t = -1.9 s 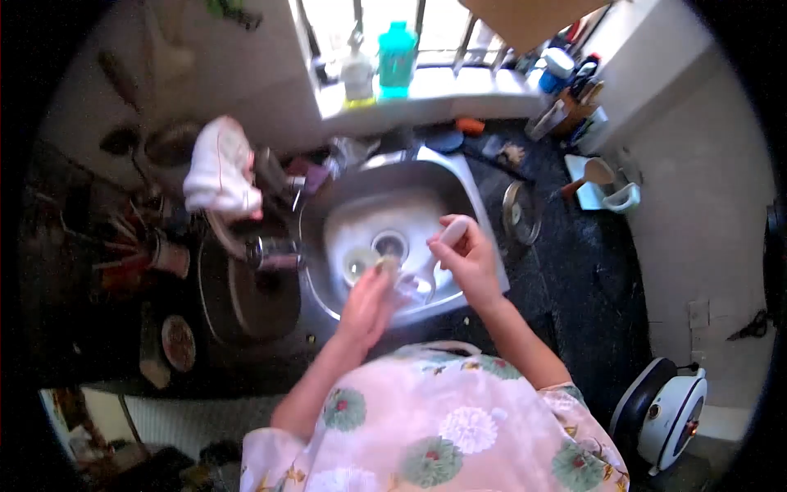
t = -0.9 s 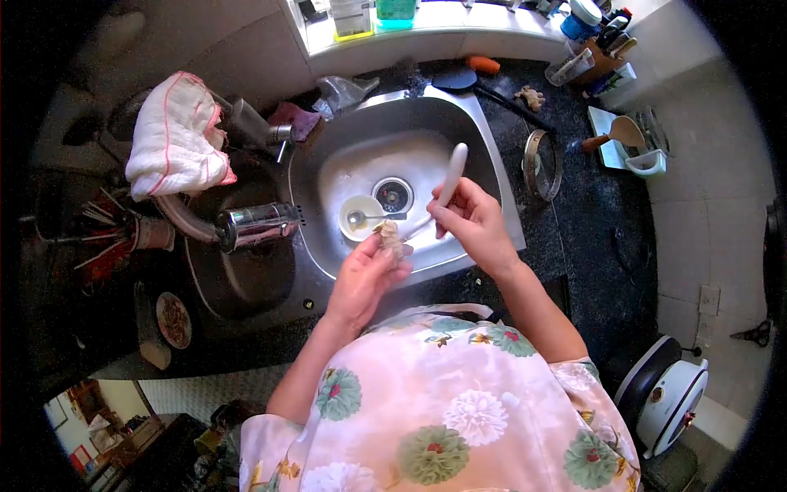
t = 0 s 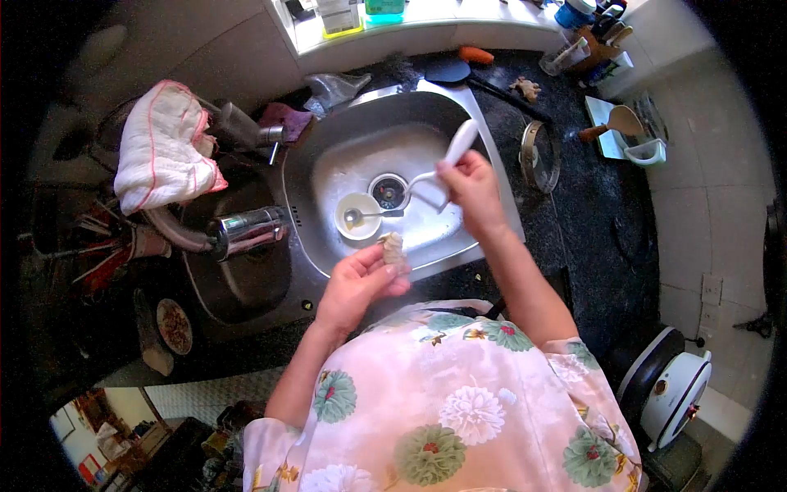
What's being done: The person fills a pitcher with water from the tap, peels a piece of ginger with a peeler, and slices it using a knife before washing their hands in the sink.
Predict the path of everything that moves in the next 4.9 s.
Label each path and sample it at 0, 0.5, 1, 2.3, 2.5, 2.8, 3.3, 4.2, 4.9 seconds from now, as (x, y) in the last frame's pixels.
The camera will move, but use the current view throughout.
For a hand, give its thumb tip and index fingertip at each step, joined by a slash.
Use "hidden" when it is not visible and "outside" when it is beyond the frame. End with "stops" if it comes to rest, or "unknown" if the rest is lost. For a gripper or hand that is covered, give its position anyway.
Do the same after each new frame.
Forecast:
white Y-shaped peeler: (445, 169) (402, 210) (411, 206) (409, 201) (411, 200) (441, 174) (414, 197) (421, 198) (442, 176)
small piece of ginger: (392, 250) (393, 251) (390, 246) (380, 241) (384, 242) (381, 237) (389, 242) (386, 239) (383, 238)
left hand: (392, 265)/(399, 247) (394, 265)/(400, 251) (385, 254)/(395, 244) (372, 244)/(394, 236) (376, 244)/(396, 236) (371, 236)/(395, 230) (381, 244)/(392, 242) (377, 241)/(402, 234) (370, 239)/(399, 233)
right hand: (438, 166)/(441, 161) (394, 216)/(391, 202) (404, 209)/(402, 195) (404, 199)/(405, 190) (407, 200)/(407, 191) (428, 182)/(433, 170) (406, 206)/(405, 192) (412, 205)/(413, 192) (431, 185)/(434, 176)

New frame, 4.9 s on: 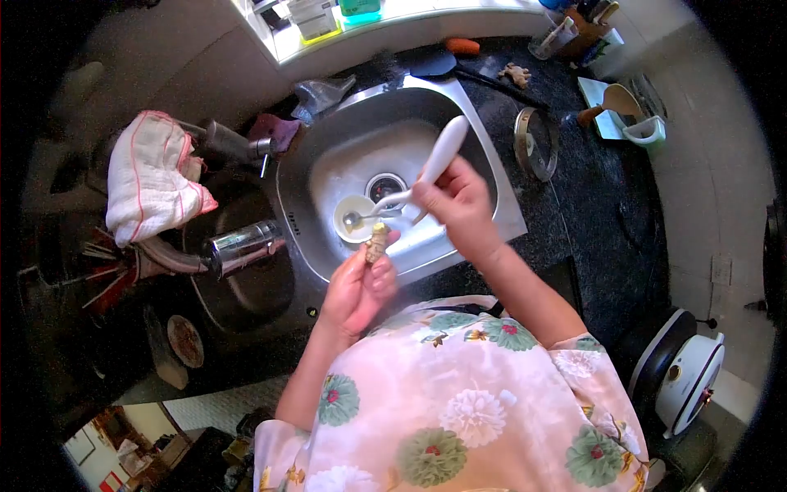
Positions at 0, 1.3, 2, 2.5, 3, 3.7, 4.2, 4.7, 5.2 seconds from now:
white Y-shaped peeler: (428, 176) (402, 199) (434, 178) (405, 195) (420, 188) (423, 192) (431, 176) (425, 181) (417, 187)
left hand: (363, 244)/(393, 236) (371, 245)/(388, 241) (370, 243)/(396, 237) (383, 255)/(395, 249) (381, 251)/(394, 243) (368, 245)/(389, 237) stops
right hand: (418, 186)/(420, 176) (393, 204)/(395, 195) (426, 179)/(429, 178) (399, 195)/(401, 187) (405, 202)/(413, 190) (415, 199)/(417, 194) (422, 183)/(424, 177) (414, 189)/(417, 182) (408, 194)/(409, 185)

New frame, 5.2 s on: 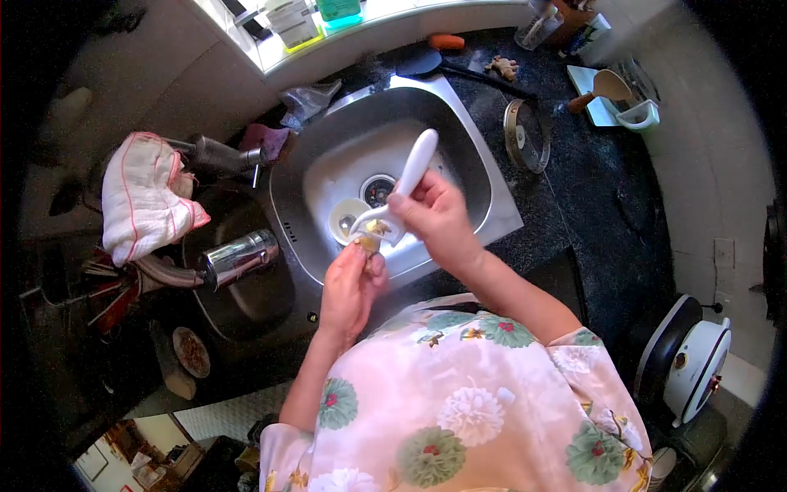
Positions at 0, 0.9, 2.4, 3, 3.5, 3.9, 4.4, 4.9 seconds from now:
white Y-shaped peeler: (403, 188) (436, 174) (390, 217) (381, 234) (392, 220) (403, 219) (391, 231) (391, 225)
small piece of ginger: (371, 239) (364, 238) (368, 241) (369, 245) (371, 243) (355, 241) (364, 233) (367, 234)
left hand: (361, 245)/(377, 246) (352, 249)/(369, 243) (365, 254)/(372, 230) (369, 255)/(376, 236) (362, 250)/(375, 229) (346, 245)/(362, 222) (370, 250)/(362, 222) (378, 257)/(360, 220)
right hand: (394, 196)/(395, 187) (432, 172)/(435, 169) (389, 236)/(386, 223) (383, 246)/(389, 233) (386, 234)/(381, 230) (394, 219)/(396, 214) (373, 239)/(374, 229) (381, 234)/(386, 227)

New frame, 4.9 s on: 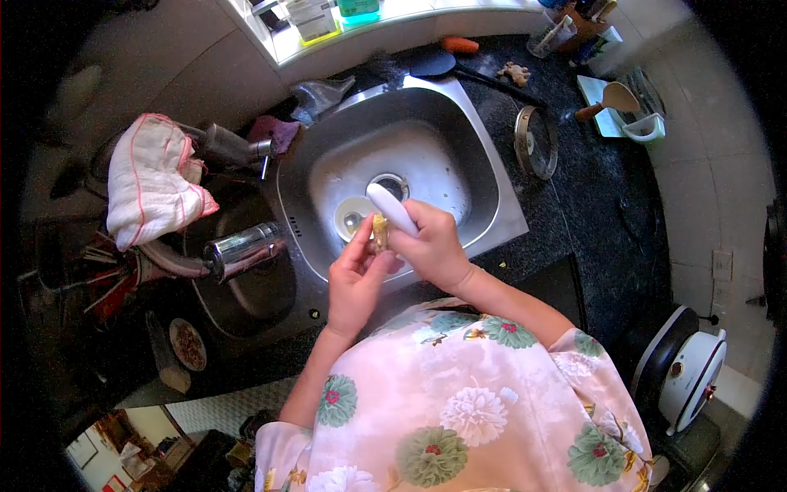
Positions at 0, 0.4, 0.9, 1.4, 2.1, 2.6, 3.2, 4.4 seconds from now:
white Y-shaped peeler: (403, 223) (443, 202) (415, 226) (415, 220) (397, 192) (399, 195) (394, 206) (404, 194)
small piece of ginger: (379, 231) (376, 229) (368, 243) (357, 244) (380, 248) (375, 248) (374, 250) (373, 258)
left hand: (389, 255)/(372, 217) (374, 245)/(371, 221) (378, 255)/(368, 227) (332, 234)/(359, 224) (379, 255)/(385, 237) (375, 261)/(381, 236) (370, 254)/(374, 230) (365, 268)/(381, 248)
right hand: (393, 231)/(398, 225) (425, 197)/(430, 190) (390, 230)/(390, 225) (410, 208)/(400, 210) (401, 169)/(396, 175) (388, 197)/(389, 191) (385, 204)/(379, 203) (395, 199)/(392, 197)

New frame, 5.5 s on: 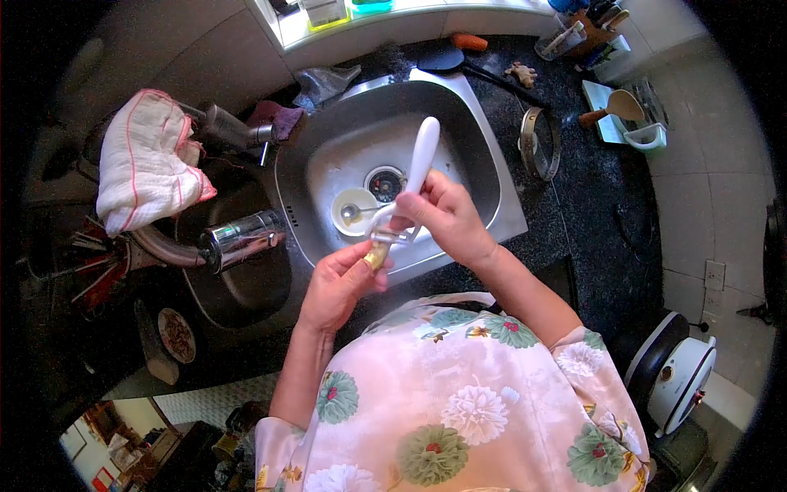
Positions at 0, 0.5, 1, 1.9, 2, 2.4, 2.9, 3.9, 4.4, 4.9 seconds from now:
white Y-shaped peeler: (412, 186) (411, 189) (415, 186) (422, 183) (427, 177) (409, 186) (402, 191) (406, 181) (393, 191) (414, 170)
left hand: (365, 257)/(383, 243) (380, 261)/(380, 239) (378, 260)/(372, 231) (381, 258)/(374, 232) (382, 259)/(373, 232) (383, 257)/(372, 232) (386, 257)/(374, 232) (390, 262)/(376, 234) (391, 263)/(382, 236) (383, 264)/(375, 237)
right hand: (401, 197)/(399, 194) (404, 195)/(391, 195) (403, 196)/(401, 192) (398, 203)/(403, 192) (407, 189)/(410, 180) (387, 212)/(392, 199) (382, 215)/(387, 202) (387, 205)/(392, 193) (377, 218)/(388, 211) (396, 193)/(401, 185)

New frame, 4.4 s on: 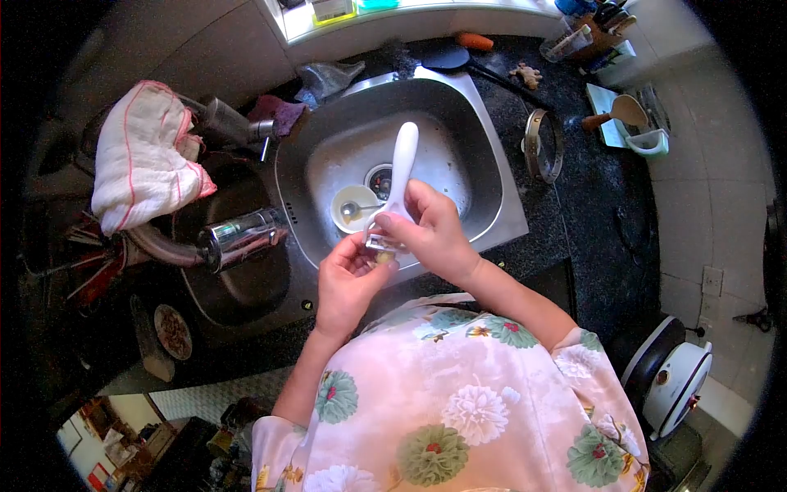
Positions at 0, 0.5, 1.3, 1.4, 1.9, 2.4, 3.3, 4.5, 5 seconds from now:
white Y-shaped peeler: (398, 191) (420, 170) (403, 182) (406, 176) (436, 177) (404, 195) (404, 192) (437, 169) (404, 190)
left hand: (394, 264)/(386, 236) (386, 265)/(378, 237) (391, 266)/(379, 235) (388, 266)/(378, 237) (370, 252)/(378, 232) stops
right hand: (381, 218)/(392, 211) (401, 193)/(407, 185) (390, 215)/(403, 203) (391, 214)/(405, 200) (426, 180)/(422, 176) (387, 219)/(386, 204) (388, 222)/(386, 207) (422, 178)/(420, 178) (393, 214)/(391, 208)

